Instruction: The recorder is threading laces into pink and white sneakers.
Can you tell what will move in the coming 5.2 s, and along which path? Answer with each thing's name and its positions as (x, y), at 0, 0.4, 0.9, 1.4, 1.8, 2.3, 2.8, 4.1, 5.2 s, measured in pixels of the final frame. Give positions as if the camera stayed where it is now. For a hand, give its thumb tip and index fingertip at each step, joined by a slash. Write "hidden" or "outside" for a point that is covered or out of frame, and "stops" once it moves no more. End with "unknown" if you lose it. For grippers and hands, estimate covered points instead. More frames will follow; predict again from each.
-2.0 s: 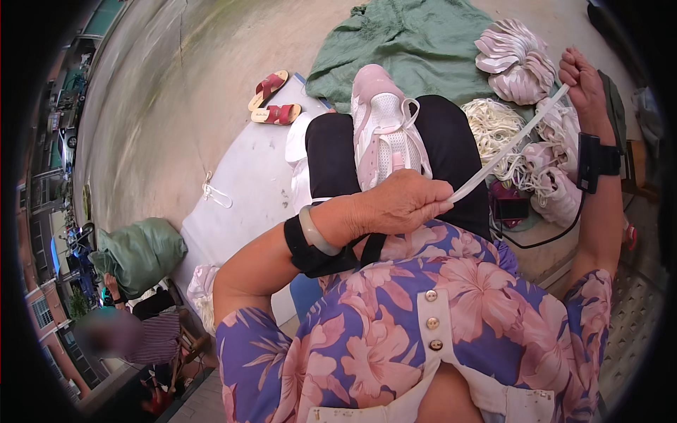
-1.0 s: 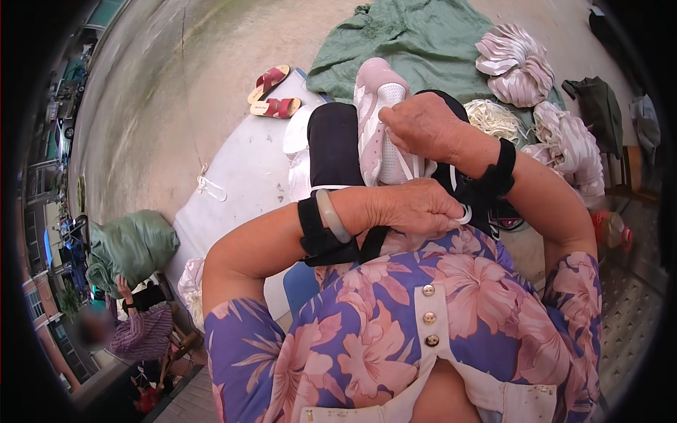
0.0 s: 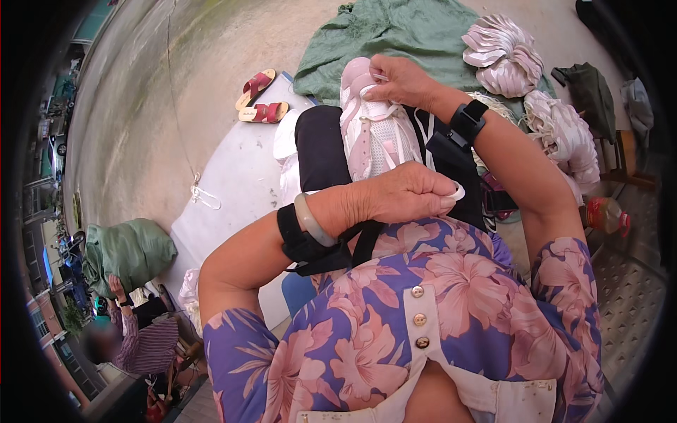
pink and white sneaker: (376, 122) (372, 125) (367, 127) (379, 127) (376, 128) (378, 126) (372, 123) (401, 114) (385, 118)
white flat shoelace: (394, 146) (390, 156) (387, 157) (398, 160) (392, 161) (390, 152) (392, 146) (421, 142) (396, 169)
left hand: (452, 206)/(434, 213) (450, 210)/(431, 218) (445, 212)/(427, 218) (470, 251)/(439, 249) (442, 253)/(422, 246) (433, 242)/(415, 243) (445, 236)/(429, 234) (466, 257)/(471, 252) (383, 139)/(390, 131)
right hand: (365, 96)/(385, 79) (373, 115)/(373, 105) (361, 116)/(364, 106) (368, 106)/(379, 90) (413, 136)/(413, 119) (418, 135)/(418, 125) (413, 128)/(415, 119) (428, 131)/(423, 123) (424, 231)/(415, 222)

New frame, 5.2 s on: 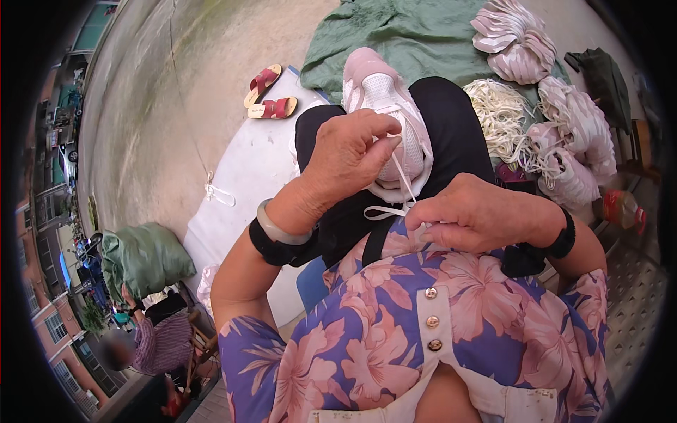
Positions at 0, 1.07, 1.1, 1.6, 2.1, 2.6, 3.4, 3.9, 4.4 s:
white flat shoelace: (402, 174) (413, 154) (413, 154) (410, 131) (400, 122) (394, 119) (374, 112) (393, 110) (395, 105)
left hand: (388, 141)/(395, 133) (405, 145)/(399, 149) (406, 141)/(402, 148) (342, 184)/(352, 168) (305, 168)/(303, 151) (390, 163)/(382, 126) (374, 130)/(370, 107) (377, 140)/(369, 119) (371, 131)/(365, 139)
right hand: (431, 241)/(422, 231) (466, 225)/(462, 212) (468, 224)/(464, 212) (560, 189)/(545, 168) (507, 145)/(511, 137) (414, 124)/(418, 114) (379, 102)/(379, 98) (437, 110)/(434, 104) (453, 99)/(445, 93)

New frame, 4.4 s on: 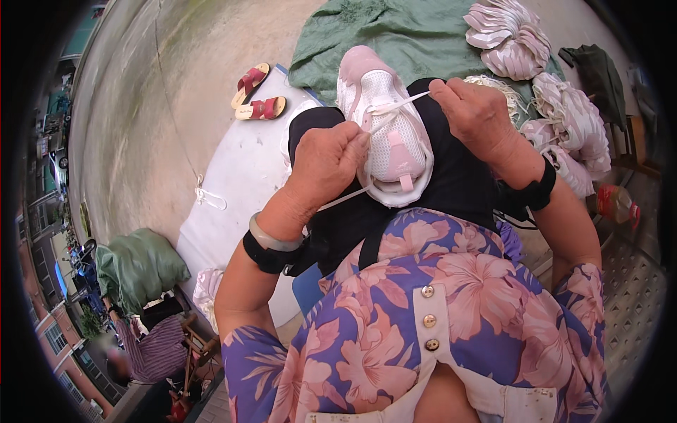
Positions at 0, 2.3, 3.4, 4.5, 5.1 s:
white flat shoelace: (389, 109) (380, 118) (404, 110) (392, 118) (373, 115)
left hand: (364, 137)/(359, 145) (120, 206)/(117, 205) (397, 135)/(402, 115) (310, 133)/(309, 139) (354, 114)/(352, 113)
right hand: (450, 102)/(442, 96) (620, 145)/(618, 140) (424, 103)/(421, 106) (419, 124)/(435, 126) (396, 143)/(387, 125)

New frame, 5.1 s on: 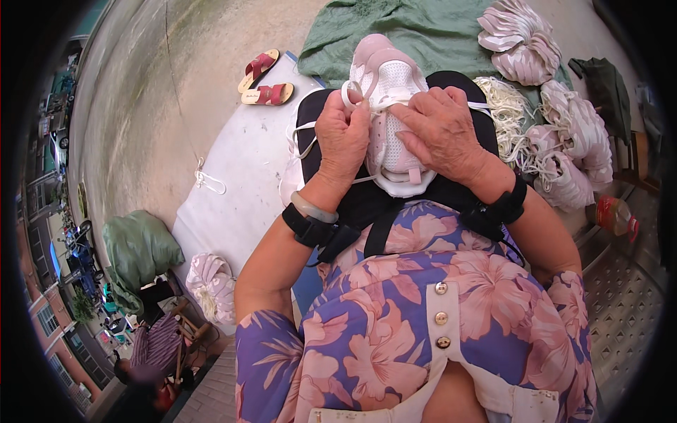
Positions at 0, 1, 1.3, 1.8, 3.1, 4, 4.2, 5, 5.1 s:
white flat shoelace: (385, 104) (385, 104) (385, 101) (387, 98) (395, 104) stops
left hand: (366, 102)/(363, 101) (382, 112)/(355, 99) (393, 141)/(379, 99) (382, 127)/(378, 100) (370, 128)/(358, 92) (369, 100)/(366, 99) (364, 94)/(370, 85) (371, 98)/(370, 89) (370, 104)/(368, 97)
right hand: (406, 134)/(399, 115) (406, 127)/(398, 108) (404, 121)/(397, 106) (404, 119)/(398, 106) (537, 168)/(540, 169) (442, 141)/(444, 117) (440, 135)/(441, 121) (522, 182)/(525, 189) (490, 178)/(499, 170)

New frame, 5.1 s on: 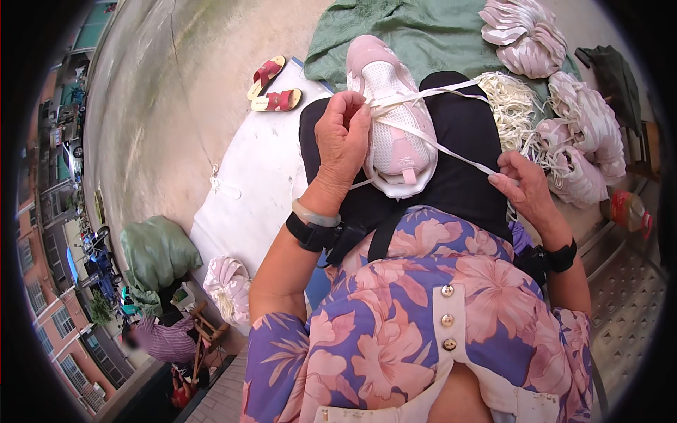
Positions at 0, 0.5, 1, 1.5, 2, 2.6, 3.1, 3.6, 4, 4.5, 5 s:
white flat shoelace: (394, 106) (411, 105) (416, 103) (416, 103) (394, 116) (398, 108) (400, 113) (397, 114) (399, 117) (395, 121) (400, 119)
left hand: (367, 109)/(365, 102) (400, 116)/(402, 106) (407, 123)/(405, 111) (405, 115)/(405, 109) (228, 234)/(228, 237) (373, 141)/(386, 114) (379, 140)/(391, 116) (375, 137)/(369, 124) (368, 137)/(362, 138) (288, 193)/(284, 202) (301, 183)/(299, 178)
right hand: (493, 178)/(503, 168) (417, 134)/(419, 99) (430, 122)/(431, 112) (428, 125)/(420, 101) (422, 137)/(441, 86) (405, 87)/(406, 85) (413, 99)/(424, 103) (410, 103)/(425, 113) (412, 103)/(423, 112) (412, 107)/(418, 104) (457, 139)/(458, 141)

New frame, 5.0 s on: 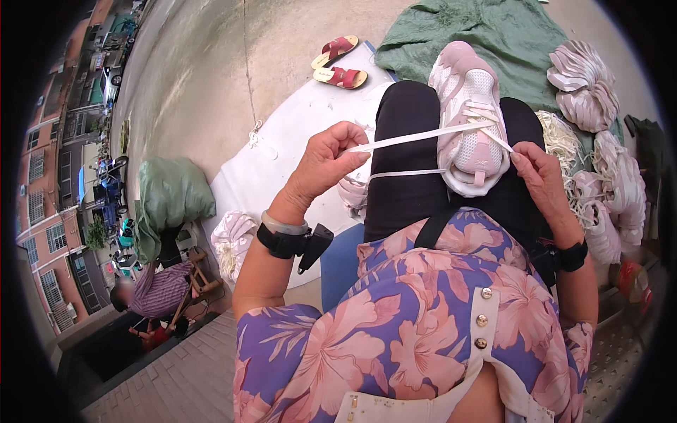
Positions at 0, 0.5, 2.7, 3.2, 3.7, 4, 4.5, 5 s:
left hand: (368, 152)/(366, 148) (333, 150)/(332, 146) (262, 142)/(260, 146) (277, 124)/(278, 139) (440, 121)/(441, 134) (439, 113)/(441, 111) (430, 122)/(430, 124) (429, 133)/(431, 134)
right hand: (514, 157)/(513, 159) (531, 168)/(537, 166) (633, 199)/(634, 202) (608, 169)/(601, 179) (504, 129)/(497, 135) (503, 108)/(495, 108) (512, 114)/(509, 117) (504, 128)/(502, 128)

